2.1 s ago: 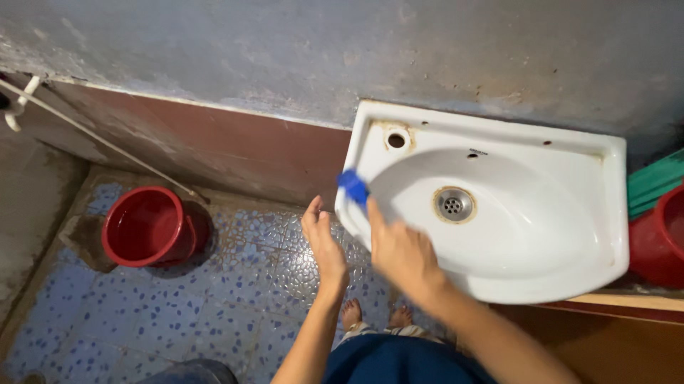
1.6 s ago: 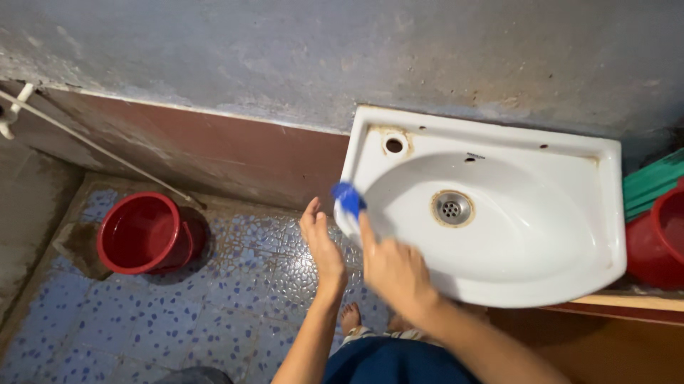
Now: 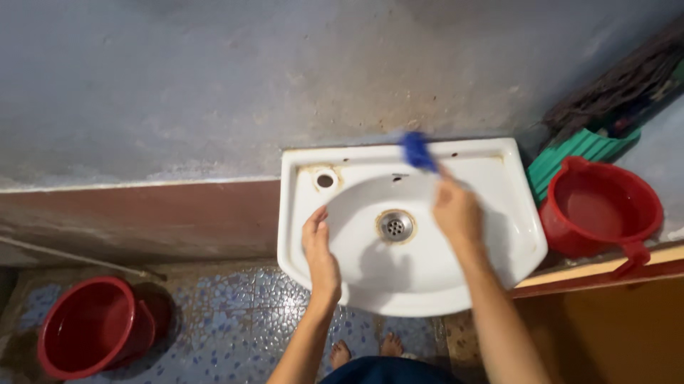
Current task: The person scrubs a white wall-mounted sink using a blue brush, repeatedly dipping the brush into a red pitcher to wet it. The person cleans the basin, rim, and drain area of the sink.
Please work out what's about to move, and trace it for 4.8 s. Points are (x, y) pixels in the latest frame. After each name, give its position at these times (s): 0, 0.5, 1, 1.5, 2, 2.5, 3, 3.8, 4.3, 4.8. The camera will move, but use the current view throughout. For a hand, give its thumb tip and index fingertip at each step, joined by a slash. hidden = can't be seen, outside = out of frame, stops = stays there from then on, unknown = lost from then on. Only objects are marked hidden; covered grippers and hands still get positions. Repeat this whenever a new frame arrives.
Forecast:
blue scrub brush: (431, 167) (454, 165) (471, 164) (496, 168) (507, 172) (490, 174) (394, 173) (316, 207) (314, 184) (314, 204)
left hand: (321, 226)/(323, 208) (360, 196)/(362, 184) (369, 198)/(372, 188) (375, 201)/(379, 192) (370, 210)/(373, 199) (355, 216)/(360, 204) (317, 231)/(321, 215) (289, 246)/(282, 227) (388, 285)/(387, 271) (381, 286)/(381, 269)
right hand: (440, 184)/(438, 168) (460, 185)/(459, 167) (473, 186)/(478, 165) (495, 185)/(502, 168) (507, 186)/(512, 172) (475, 191)/(482, 172) (393, 195)/(397, 174) (323, 223)/(322, 198) (325, 199)/(323, 177) (324, 212)/(322, 191)

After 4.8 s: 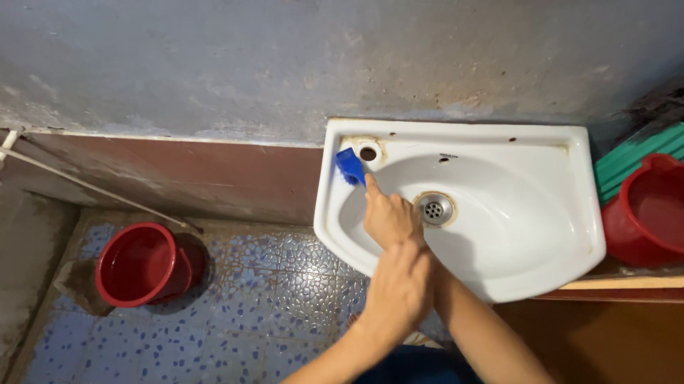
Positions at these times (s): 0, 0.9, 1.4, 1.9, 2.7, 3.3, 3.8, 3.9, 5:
blue scrub brush: (362, 181) (366, 171) (371, 187) (479, 178) (400, 221) (404, 186) (391, 206) (379, 198) (525, 229)
left hand: (429, 274)/(431, 255) (426, 252)/(429, 226) (452, 300)/(453, 282) (396, 247)/(400, 245) (342, 222)/(336, 209) (341, 226)/(335, 213) (353, 218)/(348, 205) (363, 219)/(359, 205) (533, 214)/(526, 215)
right hand: (372, 191)/(372, 169) (375, 189)/(375, 165) (381, 202)/(380, 178) (488, 197)/(483, 176) (410, 232)/(408, 213) (405, 202)/(403, 178) (405, 217)/(401, 194) (393, 212)/(389, 191) outside

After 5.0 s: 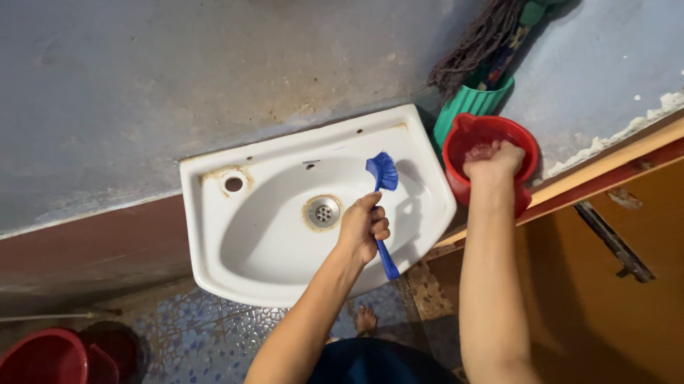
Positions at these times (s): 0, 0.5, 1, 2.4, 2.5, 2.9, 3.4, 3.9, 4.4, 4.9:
blue scrub brush: (377, 209) (360, 206) (349, 208) (383, 205) (385, 205) (385, 177) (373, 186) (374, 188) (381, 183) (372, 192)
left hand: (378, 194)/(375, 197) (359, 190)/(362, 195) (350, 193)/(351, 194) (384, 189)/(381, 194) (385, 190)/(386, 193) (381, 164)/(391, 164) (371, 176)/(374, 170) (372, 174)/(380, 176) (387, 173)/(392, 167) (374, 187)/(381, 182)
right hand: (506, 137)/(492, 127) (431, 125)/(422, 124) (457, 107)/(451, 109) (515, 143)/(504, 133) (507, 130)/(500, 119) (432, 122)/(419, 129) (443, 133)/(444, 148) (476, 145)/(475, 147) (430, 121)/(424, 133) (421, 124)/(418, 136)

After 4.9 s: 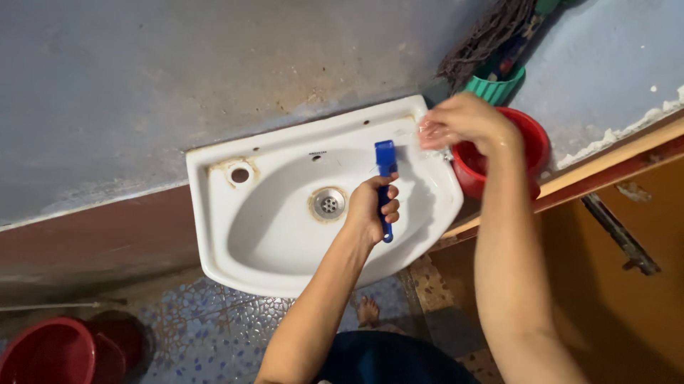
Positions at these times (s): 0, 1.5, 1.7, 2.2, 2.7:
blue scrub brush: (385, 187) (393, 195) (382, 197) (365, 179) (275, 181)
left hand: (387, 181)/(394, 176) (399, 184)/(406, 185) (386, 187)/(393, 189) (327, 203)/(336, 199) (255, 229)/(259, 218)
right hand: (436, 118)/(432, 131) (406, 157)/(396, 165) (390, 193)/(396, 178) (379, 189)/(382, 183) (290, 196)/(288, 176)

